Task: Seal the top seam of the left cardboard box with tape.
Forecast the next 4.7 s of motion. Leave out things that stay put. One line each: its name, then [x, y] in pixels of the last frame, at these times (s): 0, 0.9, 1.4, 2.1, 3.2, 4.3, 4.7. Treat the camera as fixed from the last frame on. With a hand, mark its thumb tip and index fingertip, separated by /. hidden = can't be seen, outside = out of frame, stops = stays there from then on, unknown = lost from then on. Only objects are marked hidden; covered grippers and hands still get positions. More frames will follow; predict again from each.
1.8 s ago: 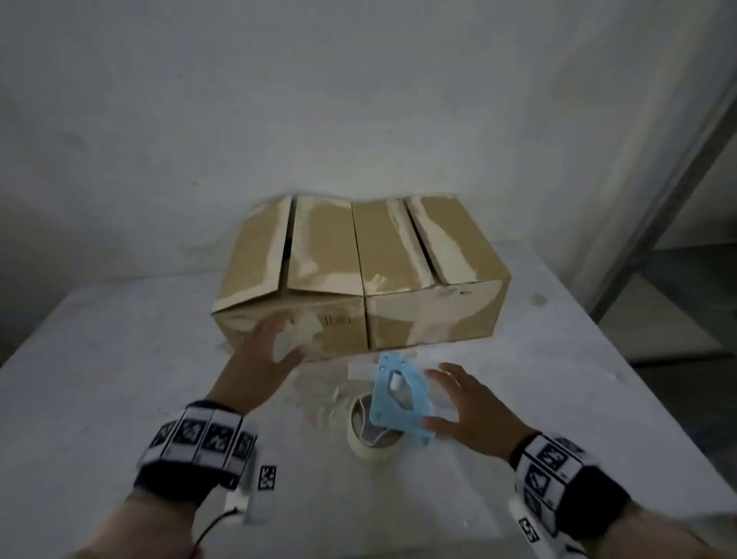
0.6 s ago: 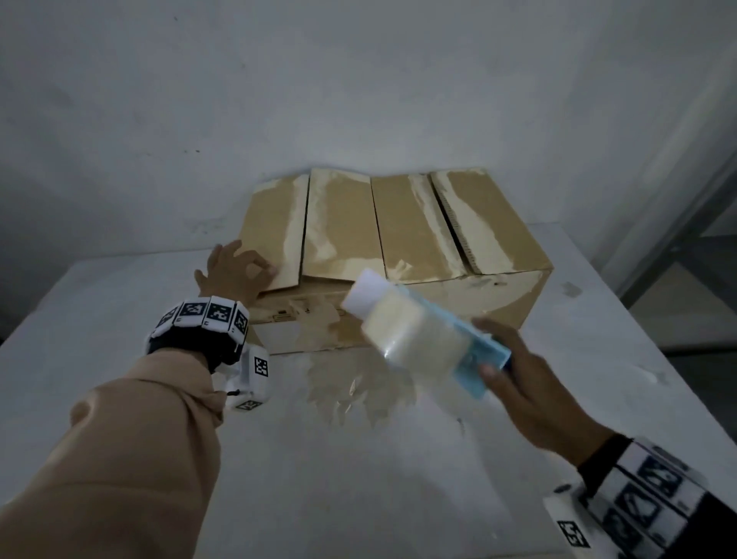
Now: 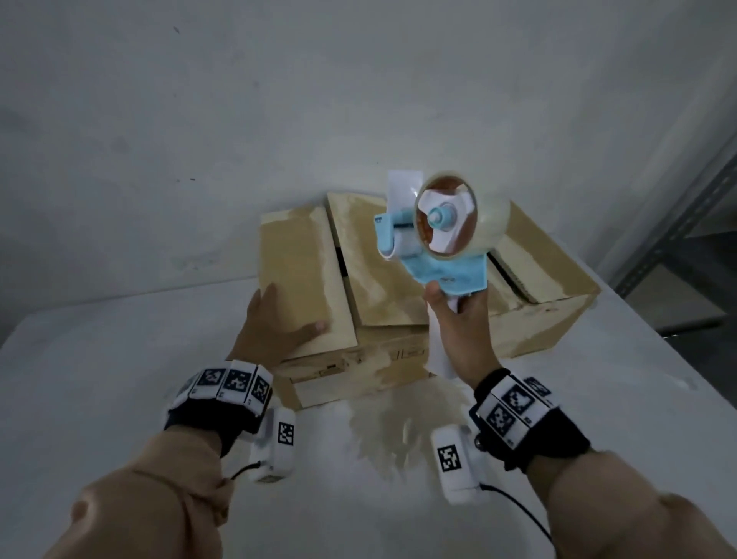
blue tape dispenser with clear tape roll: [447, 242] [518, 257] [475, 249] [418, 182] [441, 199] [483, 191] [460, 206]
brown cardboard box: [343, 294] [394, 367] [399, 390] [410, 382] stops
left hand: [323, 323]/[271, 283] [327, 342]/[301, 318] [315, 333]/[283, 310] [344, 251]/[377, 274] [371, 254]/[376, 261] [354, 246]/[353, 264] [354, 277]/[367, 284]
right hand: [428, 284]/[447, 255] [528, 310]/[517, 267] [508, 307]/[502, 271] [452, 250]/[444, 202] [465, 251]/[442, 223] [509, 247]/[483, 213] [488, 258]/[472, 207]

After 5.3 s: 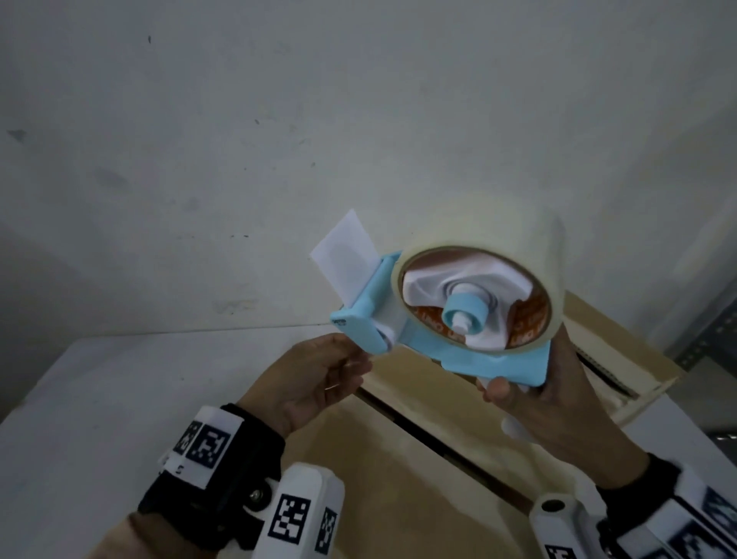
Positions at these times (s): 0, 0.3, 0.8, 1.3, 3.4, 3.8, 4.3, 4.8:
blue tape dispenser with clear tape roll: [461, 309] [431, 324] [421, 345] [374, 356] hidden [385, 367] [380, 367] [366, 361]
brown cardboard box: [432, 455] [432, 455] [432, 455] [432, 455] hidden [422, 483] stops
left hand: [359, 338]/[368, 341] [344, 340]/[353, 346] [320, 336]/[320, 351] [311, 351]/[309, 361] unknown
right hand: [497, 376]/[496, 304] [470, 392]/[478, 323] [461, 423]/[467, 352] [390, 430]/[422, 376] unknown

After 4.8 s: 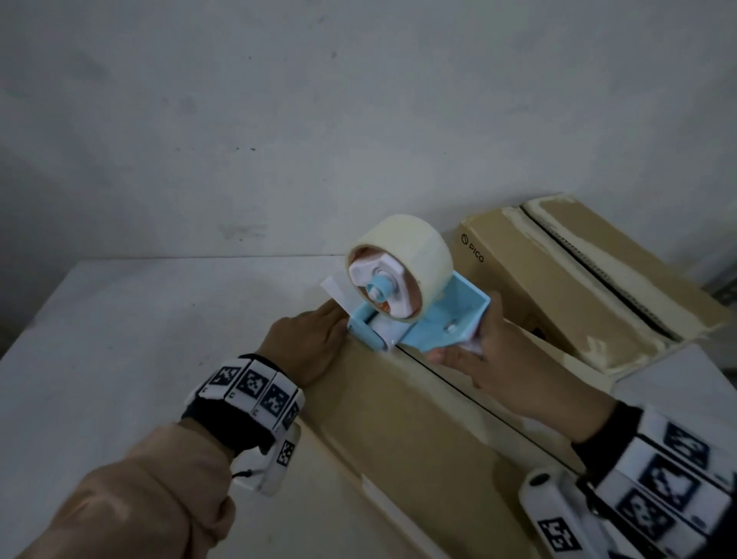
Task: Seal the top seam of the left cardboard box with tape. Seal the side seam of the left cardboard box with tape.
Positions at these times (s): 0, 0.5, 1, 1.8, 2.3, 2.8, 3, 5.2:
blue tape dispenser with clear tape roll: [401, 294] [421, 309] [527, 376] [444, 312] [598, 393] [527, 370] [541, 391] [531, 441]
brown cardboard box: [443, 415] [447, 427] [423, 417] [388, 378] [391, 360] [368, 331] [361, 332] [376, 337]
left hand: [351, 317]/[361, 296] [352, 318]/[361, 294] [429, 372]/[407, 337] [380, 332]/[372, 299] [424, 346]/[400, 307] [459, 425]/[437, 343] [456, 424]/[431, 335] [332, 285]/[317, 260]
right hand: [422, 350]/[447, 300] [441, 372]/[465, 330] [556, 453]/[562, 381] [467, 372]/[493, 325] [645, 488]/[624, 403] [560, 448]/[555, 379] [554, 472]/[588, 420] [400, 405]/[402, 361]

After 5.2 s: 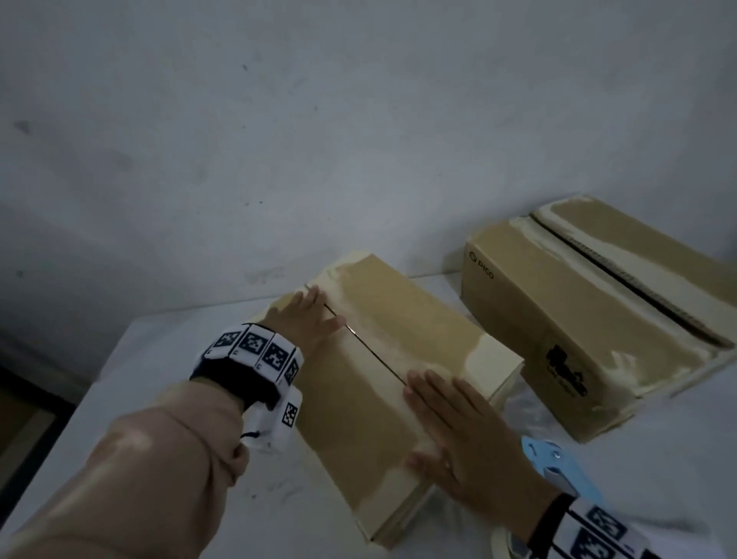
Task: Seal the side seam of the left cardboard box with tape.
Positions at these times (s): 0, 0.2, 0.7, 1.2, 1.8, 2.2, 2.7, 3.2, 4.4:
blue tape dispenser with clear tape roll: [555, 484] [555, 484] [555, 484] [555, 484] [555, 484] [555, 484] [564, 532] outside [406, 275]
brown cardboard box: [386, 369] [377, 364] [363, 367] [366, 331] [370, 335] [384, 346] [401, 344] [403, 344] [370, 383]
left hand: [339, 320]/[326, 297] [348, 332]/[331, 301] [409, 409]/[396, 404] [359, 403]/[352, 372] [374, 377]/[353, 338] [381, 364]/[356, 328] [375, 364]/[353, 334] [373, 366]/[347, 341] [329, 355]/[340, 374]
right hand: [403, 442]/[409, 394] [399, 440]/[406, 392] [404, 418]/[408, 373] [411, 405]/[405, 369] [413, 405]/[412, 374] [443, 439]/[441, 377] outside/[582, 478] outside/[640, 484] [450, 343]/[463, 282]

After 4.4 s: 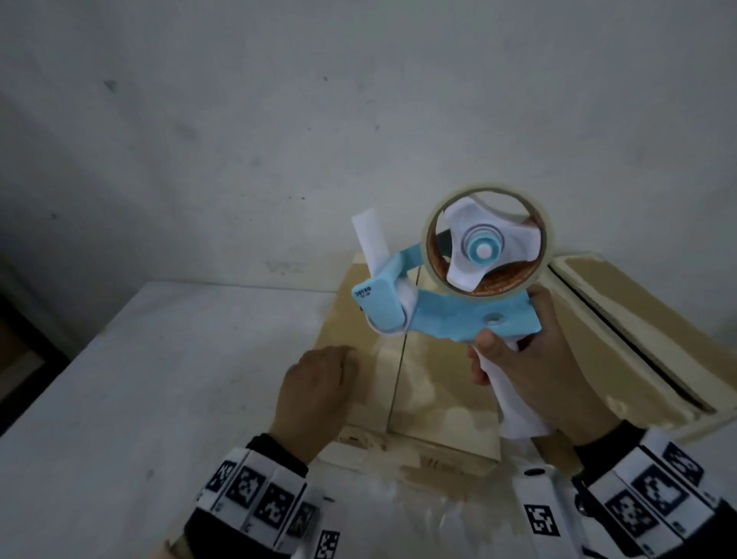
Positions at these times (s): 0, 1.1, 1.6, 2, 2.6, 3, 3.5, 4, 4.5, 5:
blue tape dispenser with clear tape roll: [466, 277] [429, 345] [397, 380] [380, 386] [394, 389] [401, 389] [383, 372] [338, 350] [489, 407] [494, 419]
brown cardboard box: [403, 369] [366, 365] [366, 365] [366, 365] [366, 365] [366, 365] [380, 347] [381, 349] [394, 352] [438, 370]
left hand: [359, 342]/[358, 365] [316, 360]/[322, 366] [280, 364]/[274, 390] [279, 371]/[274, 395] [291, 387]/[285, 417] [293, 404]/[281, 412] [301, 375]/[303, 368] [272, 375]/[259, 373] [311, 342]/[284, 339] [378, 392]/[343, 342]
right hand: [491, 340]/[497, 299] [458, 397]/[482, 312] [449, 449]/[449, 351] [435, 455]/[445, 361] [443, 462]/[451, 370] [447, 460]/[457, 369] [421, 438]/[436, 351] [364, 411]/[390, 340] [516, 498]/[517, 401] [523, 499]/[556, 408]

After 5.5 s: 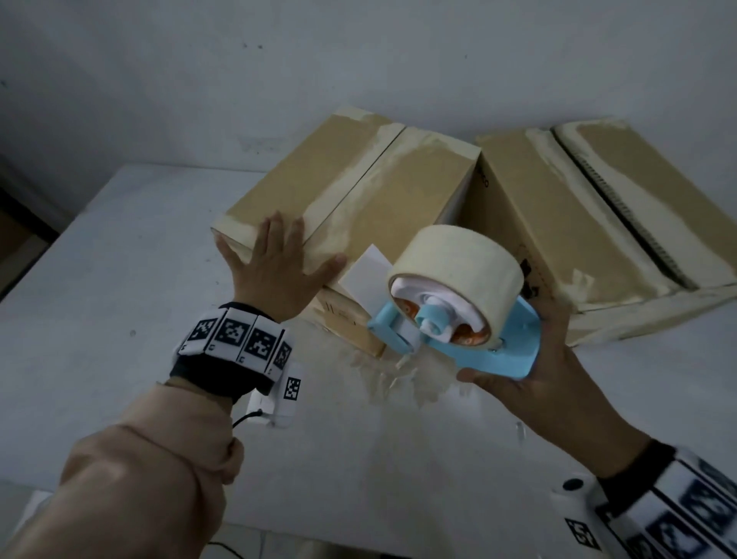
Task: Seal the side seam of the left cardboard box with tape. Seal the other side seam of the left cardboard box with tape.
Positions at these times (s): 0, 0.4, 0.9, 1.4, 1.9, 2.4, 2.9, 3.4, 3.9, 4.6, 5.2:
blue tape dispenser with clear tape roll: [447, 309] [472, 335] [447, 379] [427, 405] stops
brown cardboard box: [349, 213] [356, 226] [356, 226] [343, 222] [299, 201] [275, 193] [286, 197] [299, 198] [306, 198] [273, 191] [254, 185]
left hand: [344, 254]/[300, 216] [343, 252]/[298, 212] [341, 252]/[298, 213] [309, 227]/[285, 201] [266, 216]/[263, 194] [300, 252]/[298, 243] [299, 272]/[294, 252] [357, 288]/[350, 249] [351, 297]/[344, 260] [224, 230]/[261, 216] [229, 268]/[251, 236]
right hand: [472, 389]/[506, 299] [479, 399]/[501, 338] [488, 443]/[490, 376] [430, 351]/[434, 326] [305, 257]/[334, 252] [297, 250]/[327, 244] [320, 276]/[346, 252] [367, 276]/[381, 245] [395, 270]/[393, 256] [289, 253]/[309, 255] [234, 277]/[272, 245]

